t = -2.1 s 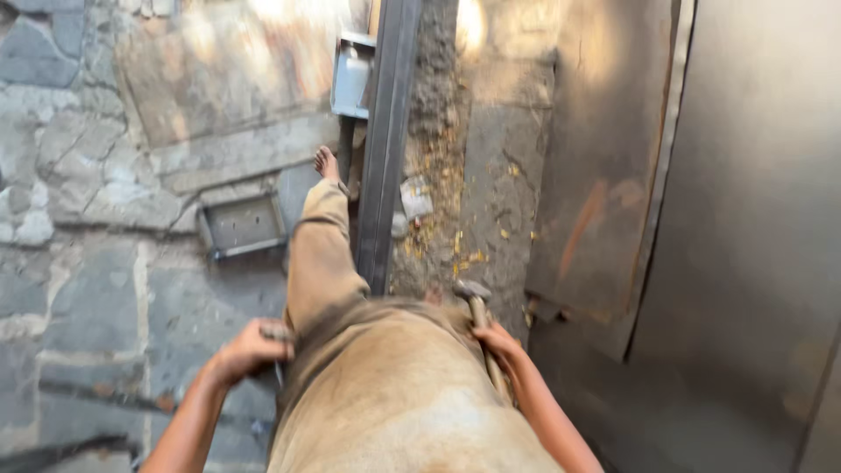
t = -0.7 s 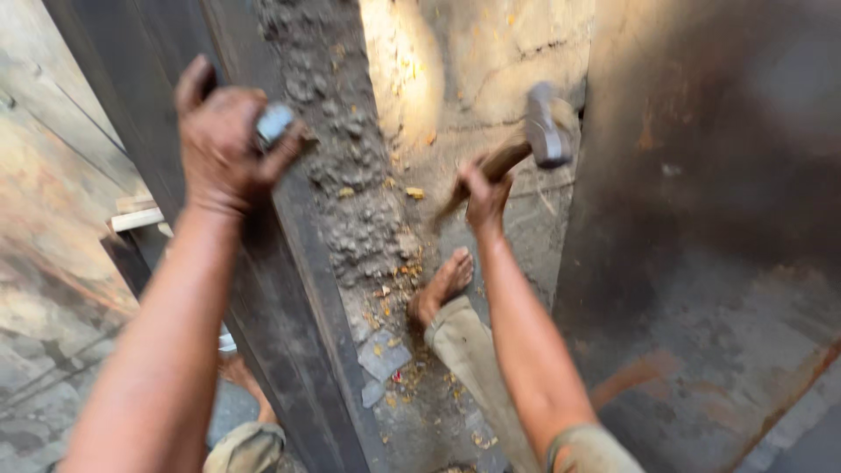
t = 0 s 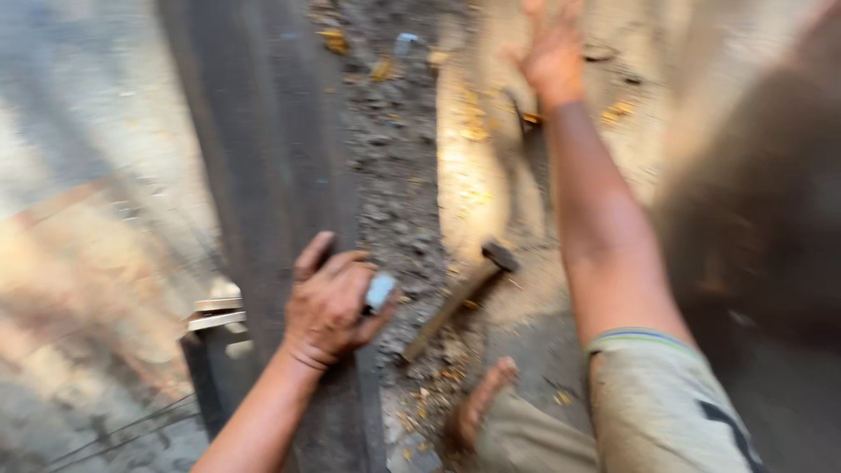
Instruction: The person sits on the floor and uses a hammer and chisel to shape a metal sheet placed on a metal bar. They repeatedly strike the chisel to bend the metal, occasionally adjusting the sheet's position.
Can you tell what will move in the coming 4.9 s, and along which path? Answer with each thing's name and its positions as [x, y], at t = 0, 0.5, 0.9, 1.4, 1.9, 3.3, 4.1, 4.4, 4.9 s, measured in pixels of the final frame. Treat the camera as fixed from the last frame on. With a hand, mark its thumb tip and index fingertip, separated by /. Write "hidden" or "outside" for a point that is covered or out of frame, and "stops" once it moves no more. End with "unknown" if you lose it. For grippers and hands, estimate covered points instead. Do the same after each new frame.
wide steel chisel: [380, 292] [403, 226] [371, 367] outside outside outside hidden hidden hidden
small dark metal bar: hidden [482, 124] [429, 444] outside outside stops
shiny sheet-metal tray: [221, 361] [221, 361] [221, 361] [221, 361] [258, 386] [255, 415] stops
left hand: [400, 289]/[375, 275] [418, 240]/[386, 218] [334, 377]/[327, 326] outside outside outside outside outside outside
right hand: [502, 54]/[534, 12] [481, 112]/[481, 108] [456, 450]/[453, 434] [421, 453]/[426, 449] outside/[290, 464] [372, 422]/[385, 415] outside outside outside/[345, 468]

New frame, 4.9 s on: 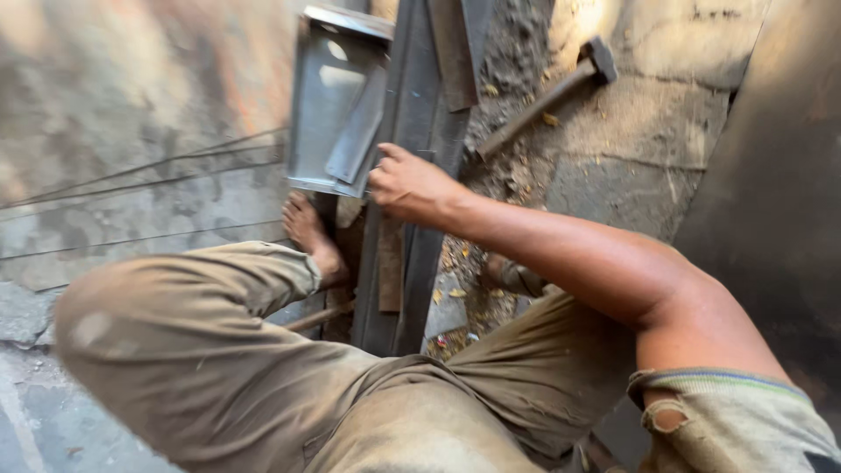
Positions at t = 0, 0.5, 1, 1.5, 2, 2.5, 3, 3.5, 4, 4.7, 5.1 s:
wooden-handled hammer: [552, 96] [552, 96] [552, 96] [552, 96] [552, 96] [570, 83] [597, 167] [425, 345] [394, 285] [369, 287] [475, 387]
wide steel chisel: hidden hidden outside [198, 406] [333, 269] [350, 303] [359, 293] [365, 278] [363, 275] [365, 239] [336, 253]
rusty bent metal strip: [390, 263] [390, 263] [411, 283] [393, 267] [369, 262] stops
left hand: [276, 373]/[268, 358] [256, 414]/[254, 398] outside [170, 414]/[141, 402] [334, 268]/[311, 257] [353, 308]/[338, 305] [364, 302]/[348, 303] [372, 285]/[359, 287] [374, 282]/[362, 285] [379, 237]/[364, 241] [339, 255]/[331, 257]
right hand: [391, 195]/[385, 187] [404, 219]/[400, 216] [410, 280]/[438, 278] [397, 265]/[422, 259] [523, 198]/[526, 215] [522, 109]/[530, 125] [582, 161]/[574, 170] [443, 393]/[441, 346] [436, 351]/[432, 314] [389, 313]/[392, 290] [446, 384]/[461, 360]

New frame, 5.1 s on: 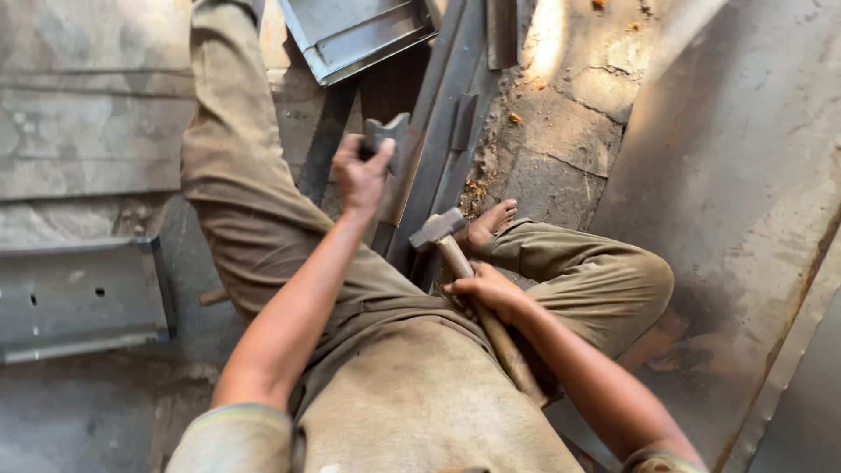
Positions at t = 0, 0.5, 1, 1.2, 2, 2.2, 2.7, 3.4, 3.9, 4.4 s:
wooden-handled hammer: [470, 282] [484, 285] [484, 285] [483, 287] [441, 164] [492, 188] [519, 140] [577, 57] [449, 80] [476, 286]
wide steel chisel: [386, 138] [318, 174] [380, 196] [387, 194] [382, 184] [383, 200] [403, 140] [400, 142] [401, 137] [384, 142]
left hand: [391, 139]/[379, 143] [317, 175]/[308, 180] [382, 196]/[369, 199] [391, 198]/[375, 203] [394, 195]/[380, 197] [390, 207]/[373, 206] [409, 152]/[392, 151] [409, 145]/[391, 151] [413, 143]/[394, 150] [383, 132]/[373, 134]
right hand: [450, 276]/[456, 266] [460, 136]/[466, 145] [426, 203]/[448, 212] [447, 263]/[463, 233] [469, 200]/[469, 172] [493, 229]/[499, 192] [510, 183]/[528, 139] [520, 116]/[558, 65] [462, 116]/[472, 84] [449, 278]/[460, 261]

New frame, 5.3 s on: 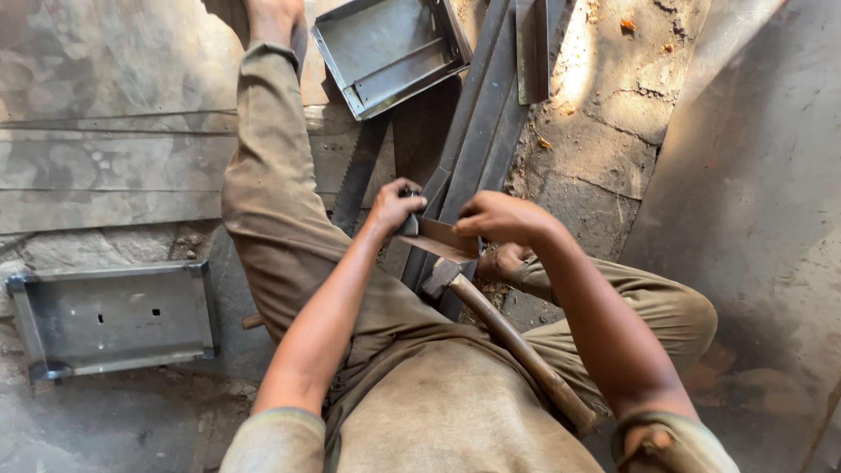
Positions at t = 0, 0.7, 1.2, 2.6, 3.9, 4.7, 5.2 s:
wooden-handled hammer: [497, 328] [497, 328] [497, 328] [528, 200] [498, 326] [498, 326] [498, 244]
wide steel chisel: [410, 210] [381, 239] [444, 238] [423, 193] [377, 189] [418, 203] [425, 200]
small dark metal bar: [435, 188] [435, 188] [435, 188] [435, 188] [435, 188] [413, 236] hidden
rusty bent metal strip: [440, 240] [325, 165] stops
rusty bent metal strip: [532, 50] [532, 50] [524, 69] hidden [438, 172] stops
left hand: [421, 200]/[418, 190] [404, 237]/[405, 224] [453, 219]/[433, 210] [434, 193]/[419, 198] [380, 189]/[364, 197] [422, 203]/[405, 209] [434, 202]/[414, 210]
right hand: [457, 231]/[463, 236] [476, 86]/[490, 82] [516, 110]/[513, 110] [505, 234]/[523, 202] [485, 229]/[500, 236] [449, 213]/[478, 221] [506, 285]/[520, 260]

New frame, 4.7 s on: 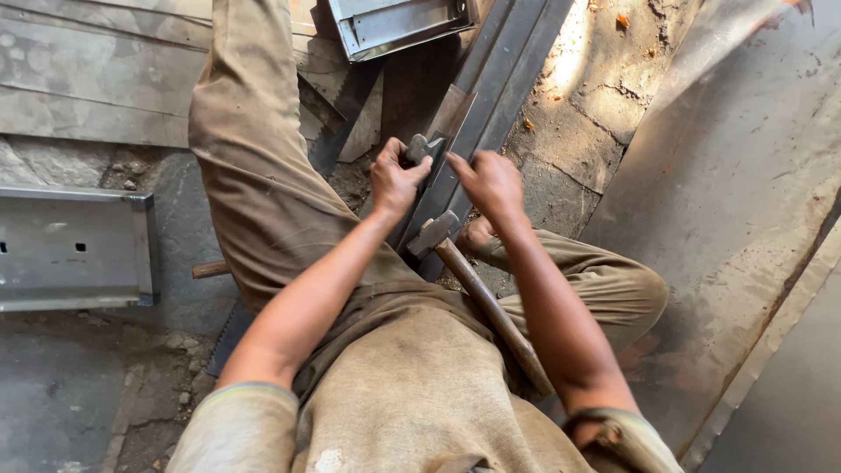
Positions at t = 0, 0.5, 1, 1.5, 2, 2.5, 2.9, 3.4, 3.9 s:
wooden-handled hammer: [476, 289] [495, 205] [470, 122] [503, 108] [542, 190] [531, 171] [558, 139] [511, 36] [613, 21]
wide steel chisel: [420, 152] [427, 152] [422, 151] [424, 142] [425, 149] [446, 108] [467, 62] [453, 69] [460, 68]
left hand: [425, 153]/[406, 156] [435, 155]/[414, 161] [435, 151]/[415, 155] [431, 155]/[413, 155] [435, 156]/[414, 151] [457, 116]/[436, 113] [472, 77]/[452, 73] stops
right hand: [448, 170]/[473, 186] [496, 245]/[513, 224] [505, 139]/[498, 112] [518, 156]/[520, 131] [527, 213]/[539, 192] [512, 183]/[522, 165] [535, 155]/[554, 134] [540, 42]/[553, 0] [591, 75]/[627, 40]

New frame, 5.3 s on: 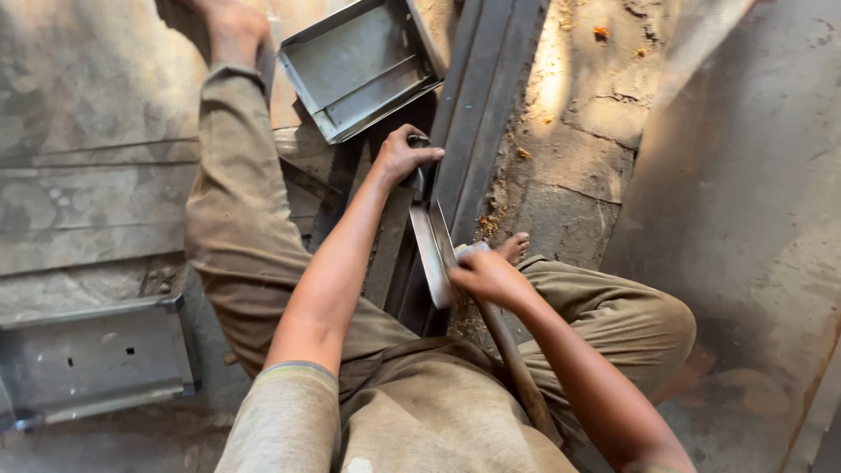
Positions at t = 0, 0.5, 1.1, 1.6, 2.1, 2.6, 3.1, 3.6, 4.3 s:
wooden-handled hammer: [497, 326] [497, 326] [497, 326] [497, 326] [497, 326] [497, 326] [497, 326] [497, 326] [438, 206]
wide steel chisel: [418, 158] [407, 208] [414, 207] [385, 220] [343, 255] [377, 191] [367, 192] [391, 199] [393, 190]
rusty bent metal strip: [432, 252] [404, 174] [306, 194] [306, 194] hidden hidden hidden hidden hidden
silver bent metal strip: [374, 95] [374, 95] [363, 81] [367, 75] [406, 154] [415, 138] [425, 145] [434, 165] [434, 165]
left hand: [441, 153]/[423, 141] [419, 196]/[411, 177] [423, 199]/[416, 191] [397, 212]/[393, 199] [357, 241]/[347, 223] [379, 199]/[378, 195] [377, 194]/[360, 179] [400, 201]/[386, 206] [406, 199]/[393, 203]
right hand: [455, 272]/[469, 278] [442, 196]/[458, 196] [370, 82]/[368, 70] [375, 71]/[355, 74] [389, 171]/[381, 172] [389, 169]/[381, 169] [394, 166]/[377, 173] [472, 227]/[496, 207] [422, 183]/[432, 156]

